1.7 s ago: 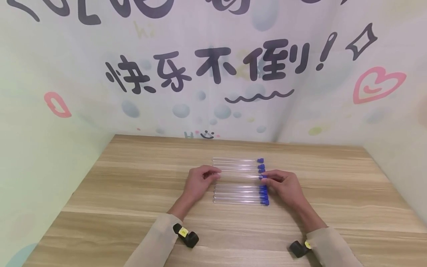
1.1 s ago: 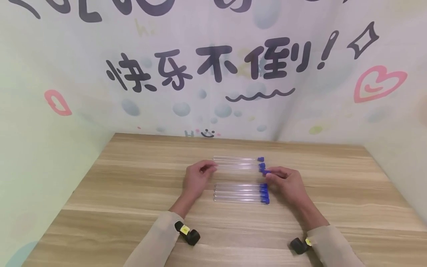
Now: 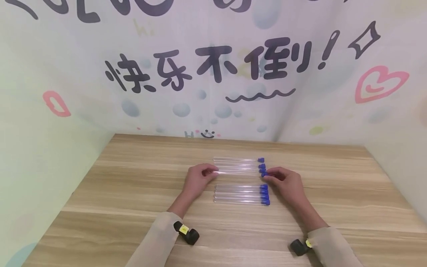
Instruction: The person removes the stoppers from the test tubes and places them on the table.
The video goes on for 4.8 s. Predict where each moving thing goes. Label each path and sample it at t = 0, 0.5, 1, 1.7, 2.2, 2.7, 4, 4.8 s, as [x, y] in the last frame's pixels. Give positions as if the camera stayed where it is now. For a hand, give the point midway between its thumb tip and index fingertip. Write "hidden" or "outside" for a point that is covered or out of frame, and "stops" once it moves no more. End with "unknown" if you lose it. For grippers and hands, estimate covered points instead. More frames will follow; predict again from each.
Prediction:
left hand: [218, 172] [219, 173] [219, 173] [219, 173] [218, 172] [218, 171] [221, 183] [221, 182]

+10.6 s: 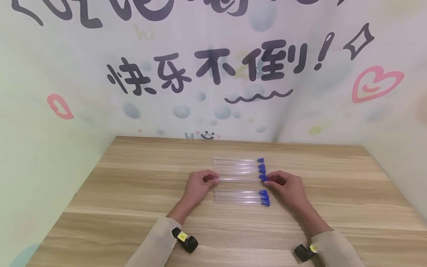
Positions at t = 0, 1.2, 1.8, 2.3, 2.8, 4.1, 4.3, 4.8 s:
left hand: [218, 178] [218, 178] [217, 178] [217, 178] [217, 177] [220, 189] stops
right hand: [265, 180] [265, 181] [265, 181] [264, 180] [266, 180] [263, 190] stops

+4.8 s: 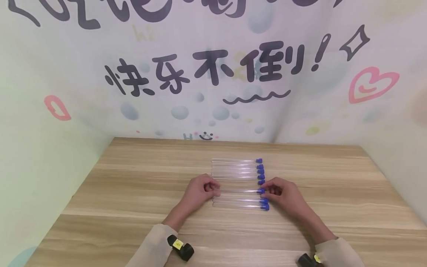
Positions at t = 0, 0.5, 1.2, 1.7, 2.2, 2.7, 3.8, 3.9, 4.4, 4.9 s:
right hand: [261, 192] [262, 190] [264, 186] [264, 185] [265, 185] [265, 184] [266, 184] [267, 184] [266, 186] [264, 190]

